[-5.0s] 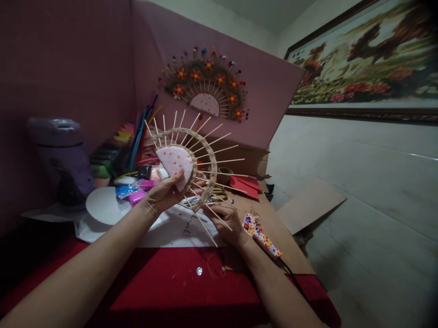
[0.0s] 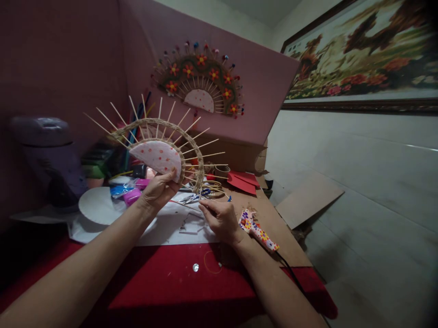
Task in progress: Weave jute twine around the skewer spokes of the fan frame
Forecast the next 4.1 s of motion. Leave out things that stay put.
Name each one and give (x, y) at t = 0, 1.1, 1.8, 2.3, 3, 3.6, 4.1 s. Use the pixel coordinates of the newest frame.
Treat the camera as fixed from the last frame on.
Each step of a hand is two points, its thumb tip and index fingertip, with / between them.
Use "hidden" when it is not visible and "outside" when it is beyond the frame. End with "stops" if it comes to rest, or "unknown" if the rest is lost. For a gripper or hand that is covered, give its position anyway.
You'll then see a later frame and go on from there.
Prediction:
semicircular skewer fan frame with polka-dot center: (163, 150) (166, 154) (174, 156) (173, 159) (163, 152) (162, 154) (183, 163)
left hand: (177, 169)/(176, 154) (180, 167)/(185, 166) (180, 167)/(186, 163) (179, 168)/(183, 162) (174, 162)/(180, 159) (172, 164)/(175, 159) (184, 169)/(193, 168)
right hand: (201, 207)/(196, 203) (204, 203)/(197, 199) (214, 193)/(212, 198) (215, 192)/(213, 196) (219, 190)/(219, 199) (226, 186)/(225, 194) (217, 190)/(217, 198)

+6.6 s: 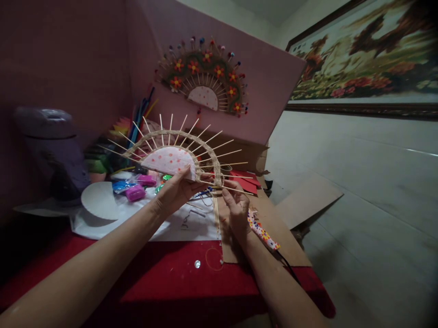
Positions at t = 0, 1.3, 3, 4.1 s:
semicircular skewer fan frame with polka-dot center: (176, 156) (178, 158) (215, 215) (230, 209)
right hand: (224, 190)/(222, 181) (222, 189)/(217, 189) (224, 184)/(219, 190) (234, 181)/(227, 186)

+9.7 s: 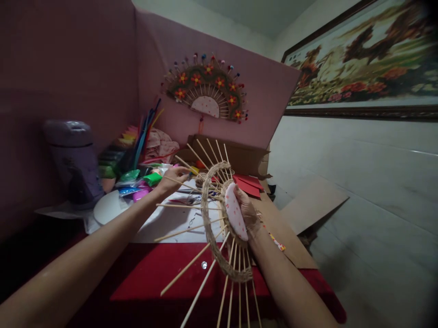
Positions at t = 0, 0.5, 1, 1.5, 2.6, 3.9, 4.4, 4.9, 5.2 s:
semicircular skewer fan frame with polka-dot center: (228, 214) (216, 224) (214, 227) (212, 229) (212, 229) (209, 235) stops
left hand: (188, 176)/(190, 174) (204, 174)/(209, 170) (200, 180)/(201, 177) (191, 186)/(204, 172) (194, 175)/(203, 174) (194, 179)/(192, 180) (194, 176)/(191, 178) (194, 179)/(191, 180) (194, 180)/(195, 178)
right hand: (233, 186)/(229, 191) (221, 192)/(220, 198) (217, 195)/(217, 199) (215, 197)/(214, 201) (215, 198)/(213, 202) (210, 204)/(208, 207) stops

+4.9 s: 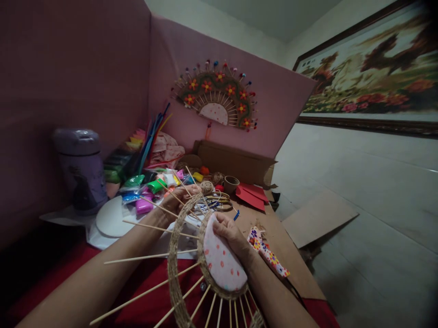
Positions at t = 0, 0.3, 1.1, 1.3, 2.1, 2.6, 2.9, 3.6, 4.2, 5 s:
semicircular skewer fan frame with polka-dot center: (210, 256) (212, 255) (211, 256) (211, 256) (207, 260) (208, 264) (208, 266) (208, 266) (209, 273) (207, 267)
left hand: (199, 191)/(195, 192) (198, 192)/(199, 190) (197, 193)/(197, 191) (197, 189)/(198, 190) (201, 188)/(201, 190) (202, 189)/(201, 192) (203, 189)/(201, 192) (203, 190)/(202, 192) (205, 196)/(207, 200) unknown
right hand: (213, 223)/(211, 224) (215, 221)/(213, 223) (213, 222)/(211, 224) (214, 221)/(212, 225) (204, 193)/(201, 192) (205, 195)/(205, 196) (206, 195)/(207, 197) (206, 193)/(206, 196) (206, 214)/(204, 224) (205, 229)/(204, 233)

